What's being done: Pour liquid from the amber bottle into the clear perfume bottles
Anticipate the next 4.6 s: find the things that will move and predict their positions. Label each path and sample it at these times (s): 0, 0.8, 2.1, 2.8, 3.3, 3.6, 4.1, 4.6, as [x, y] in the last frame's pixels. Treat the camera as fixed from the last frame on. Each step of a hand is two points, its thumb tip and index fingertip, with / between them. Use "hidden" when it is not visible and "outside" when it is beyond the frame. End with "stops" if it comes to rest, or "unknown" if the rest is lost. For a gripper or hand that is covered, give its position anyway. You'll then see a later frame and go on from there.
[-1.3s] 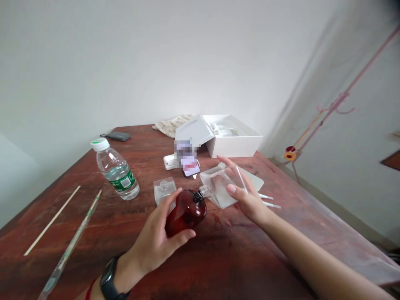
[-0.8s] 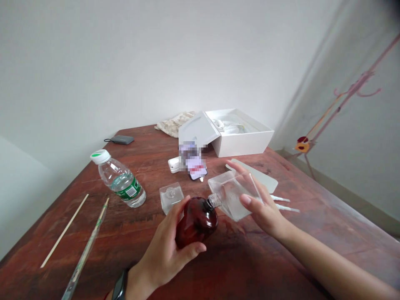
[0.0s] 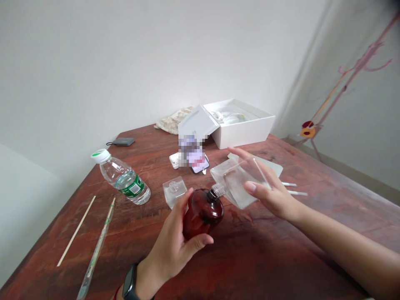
clear square perfume bottle: [242, 182] [245, 182] hidden [254, 179] stops
left hand: [211, 238]/[192, 190] [215, 235]/[195, 190] [219, 242]/[198, 192] stops

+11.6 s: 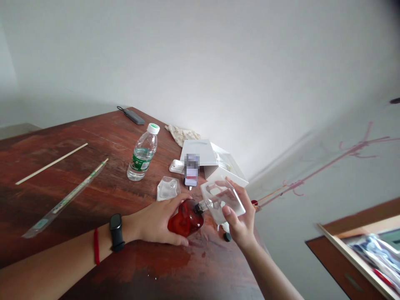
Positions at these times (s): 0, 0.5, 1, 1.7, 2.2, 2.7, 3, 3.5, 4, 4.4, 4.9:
clear square perfume bottle: [224, 204] [219, 204] [218, 204] [217, 204] [217, 205] [215, 205] [216, 206] [220, 209] [219, 207] [218, 206] [200, 194]
right hand: [222, 207]/[224, 182] [217, 208]/[219, 180] [215, 209]/[217, 180] [212, 211]/[215, 180] [211, 211]/[215, 178] [210, 215]/[214, 180] [209, 215]/[214, 180] [217, 212]/[222, 183] unknown

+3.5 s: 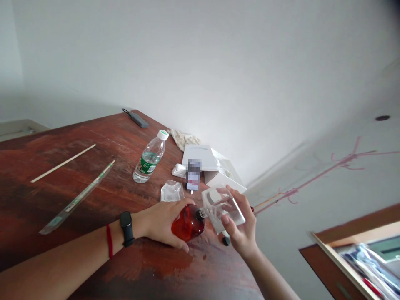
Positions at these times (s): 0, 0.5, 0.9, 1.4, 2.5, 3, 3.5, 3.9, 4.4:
clear square perfume bottle: [224, 212] [222, 211] [220, 210] [202, 198] [195, 198] stops
left hand: [188, 258]/[194, 211] [190, 257]/[194, 211] [192, 257]/[197, 211] [191, 256]/[197, 209] [189, 252]/[192, 206] stops

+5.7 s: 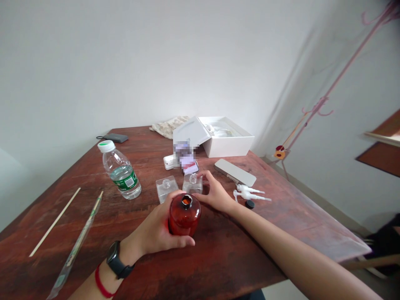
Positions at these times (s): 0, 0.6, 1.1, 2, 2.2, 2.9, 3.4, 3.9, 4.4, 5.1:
left hand: [195, 248]/[186, 195] [196, 246]/[190, 198] [197, 248]/[193, 203] stops

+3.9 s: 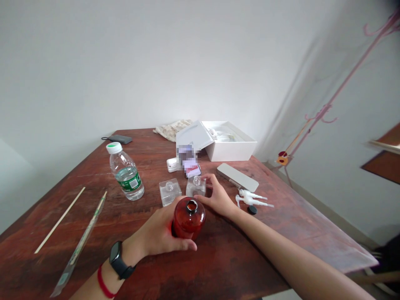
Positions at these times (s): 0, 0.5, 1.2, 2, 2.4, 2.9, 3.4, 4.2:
left hand: [199, 253]/[195, 204] [199, 253]/[195, 204] [198, 255]/[196, 205] [200, 257]/[198, 207] [198, 259]/[198, 206] [199, 261]/[199, 209] [199, 261]/[198, 210] [198, 264]/[197, 215]
right hand: [195, 198]/[200, 180] [195, 197]/[200, 180] [195, 198]/[200, 181] [195, 197]/[200, 181] [196, 198]/[200, 181] [196, 199]/[200, 181] [196, 198]/[200, 182] [201, 191]/[204, 192]

